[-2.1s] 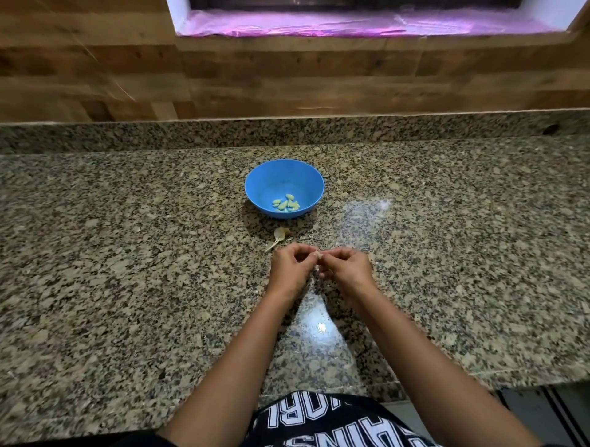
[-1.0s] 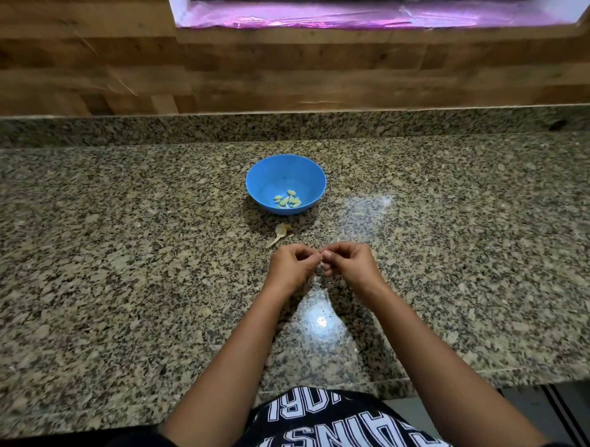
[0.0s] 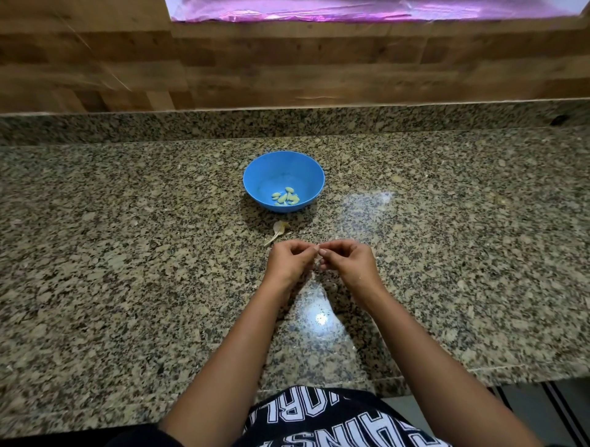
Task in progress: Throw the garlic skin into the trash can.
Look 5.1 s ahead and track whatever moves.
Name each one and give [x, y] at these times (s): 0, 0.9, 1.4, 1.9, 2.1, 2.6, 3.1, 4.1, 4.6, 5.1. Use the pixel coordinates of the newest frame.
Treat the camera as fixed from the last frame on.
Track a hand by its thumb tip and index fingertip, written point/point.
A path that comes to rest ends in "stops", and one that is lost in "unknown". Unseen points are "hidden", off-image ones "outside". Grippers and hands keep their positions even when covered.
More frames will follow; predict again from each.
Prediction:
garlic clove: [318, 248] [318, 252] [320, 248] [330, 245] [330, 245] [326, 246] [332, 245] hidden hidden hidden
left hand: [317, 247]/[319, 250] [316, 248]/[318, 249] [318, 240]/[319, 247] [310, 240]/[311, 242] [311, 246]/[315, 249] [323, 243]/[321, 241] [315, 243]/[314, 245] [317, 252]/[320, 250] [295, 265]/[296, 249] [279, 261]/[278, 246]
right hand: [320, 252]/[318, 249] [320, 254]/[318, 252] [321, 248]/[314, 245] [330, 246]/[325, 242] [331, 246]/[328, 242] [324, 250]/[321, 242] [331, 247]/[326, 240] [345, 236]/[347, 239] [307, 250]/[306, 234] [281, 269]/[296, 235]

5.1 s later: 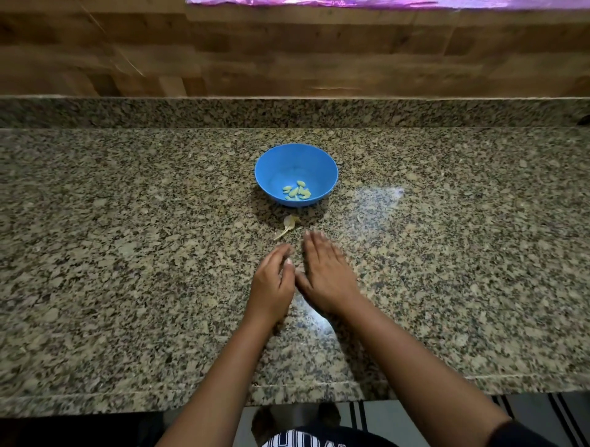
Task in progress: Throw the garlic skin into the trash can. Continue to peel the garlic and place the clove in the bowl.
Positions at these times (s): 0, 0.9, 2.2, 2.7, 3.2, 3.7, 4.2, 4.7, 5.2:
garlic skin pieces: hidden [354, 246] outside outside hidden hidden hidden hidden hidden
left hand: [289, 257]/[288, 241] [349, 249]/[322, 216] outside outside outside outside outside [327, 225]/[331, 221] [356, 217]/[355, 221]
right hand: [291, 265]/[306, 230] [357, 247]/[352, 239] outside outside outside outside outside [355, 214]/[354, 207] [389, 203]/[388, 196]

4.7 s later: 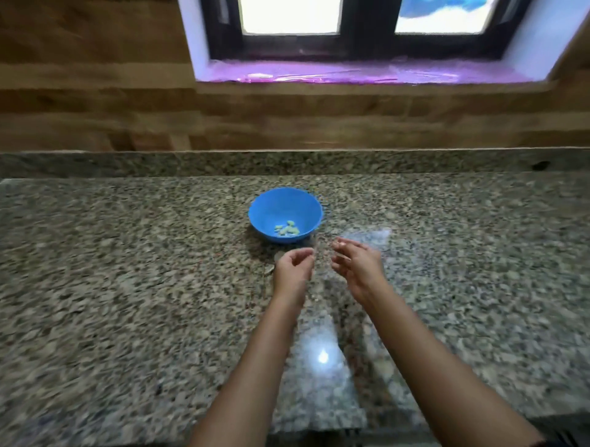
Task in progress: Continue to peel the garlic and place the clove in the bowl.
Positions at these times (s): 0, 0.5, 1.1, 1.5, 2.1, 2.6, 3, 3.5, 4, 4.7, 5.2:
left hand: [312, 258]/[316, 254] [340, 251]/[340, 256] [340, 243]/[340, 245] [292, 212]/[294, 211] [291, 256]/[284, 255] [311, 260]/[311, 263] [313, 271]/[313, 270] [306, 272]/[307, 269] [305, 288]/[306, 277] [308, 269]/[301, 265] [301, 267]/[291, 259]
right hand: [337, 247]/[335, 241] [369, 238]/[368, 232] [367, 239]/[360, 237] [352, 239]/[344, 237] [336, 261]/[329, 255] [315, 265]/[312, 268] [316, 269]/[316, 273] [318, 271]/[317, 280] [331, 282]/[326, 281] [316, 273]/[314, 276] [307, 268]/[311, 273]

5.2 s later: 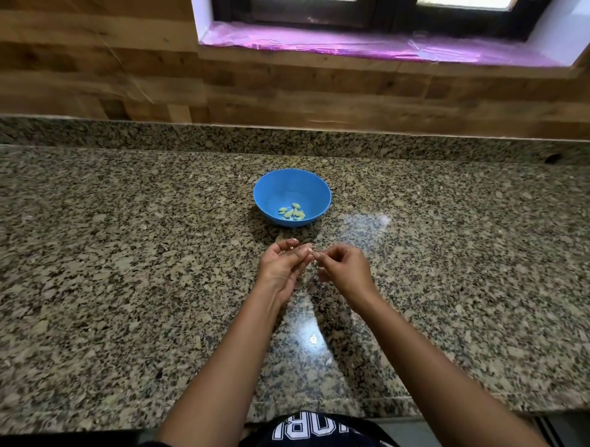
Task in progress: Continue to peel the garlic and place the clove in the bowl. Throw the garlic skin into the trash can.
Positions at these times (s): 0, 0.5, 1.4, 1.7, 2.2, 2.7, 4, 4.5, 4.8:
garlic skin pieces: hidden hidden [362, 259] [354, 273] [308, 282] [246, 297] hidden hidden hidden
left hand: [308, 253]/[297, 244] [314, 261]/[305, 250] [342, 270]/[325, 244] [317, 291]/[326, 284] [300, 281]/[302, 276] [244, 301]/[246, 297] outside unknown
right hand: [315, 254]/[319, 259] [317, 257]/[324, 251] [365, 261]/[362, 252] [355, 275]/[353, 265] [316, 279]/[314, 268] [270, 301]/[270, 301] outside unknown

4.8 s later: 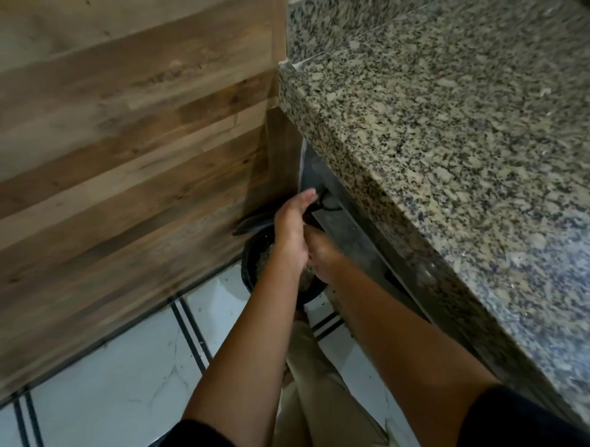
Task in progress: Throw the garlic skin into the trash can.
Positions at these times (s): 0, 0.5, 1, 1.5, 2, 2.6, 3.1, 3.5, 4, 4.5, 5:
left hand: [305, 198]/[313, 193] [477, 185]/[496, 183] outside outside outside outside outside outside outside outside outside
right hand: [306, 228]/[296, 207] [554, 207]/[549, 193] outside outside outside outside outside outside outside outside outside

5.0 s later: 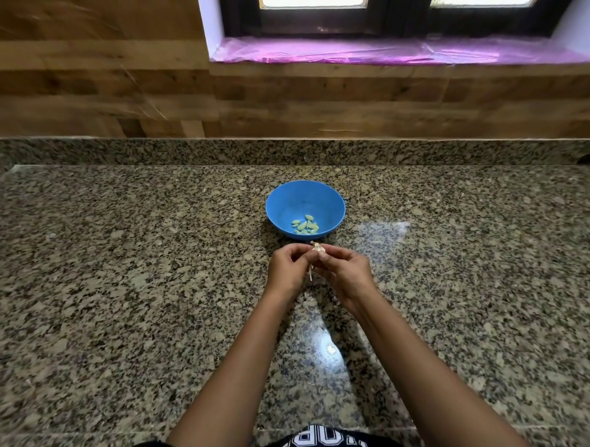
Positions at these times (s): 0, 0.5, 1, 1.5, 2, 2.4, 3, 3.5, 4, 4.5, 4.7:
garlic bulb remnant with stem: [317, 252] [312, 257] [303, 267] stops
garlic clove: hidden hidden [285, 265] [325, 284] [339, 292] [349, 297] [349, 281] [346, 277] [340, 283] [313, 288] [305, 285]
left hand: [316, 250]/[314, 249] [306, 252]/[310, 253] [287, 268]/[289, 260] [319, 279]/[324, 281] [337, 310]/[329, 282] [334, 298]/[332, 284] [347, 272]/[347, 284] [340, 267]/[347, 284] [333, 275]/[338, 290] [294, 276]/[300, 291] [298, 280]/[305, 288]
right hand: [317, 253]/[315, 249] [311, 256]/[310, 253] [309, 258]/[305, 257] [325, 285]/[323, 281] [346, 294]/[346, 292] [350, 298]/[347, 298] [351, 283]/[347, 291] [345, 280]/[344, 293] [344, 287]/[340, 293] [316, 286]/[310, 288] [312, 283]/[307, 284]

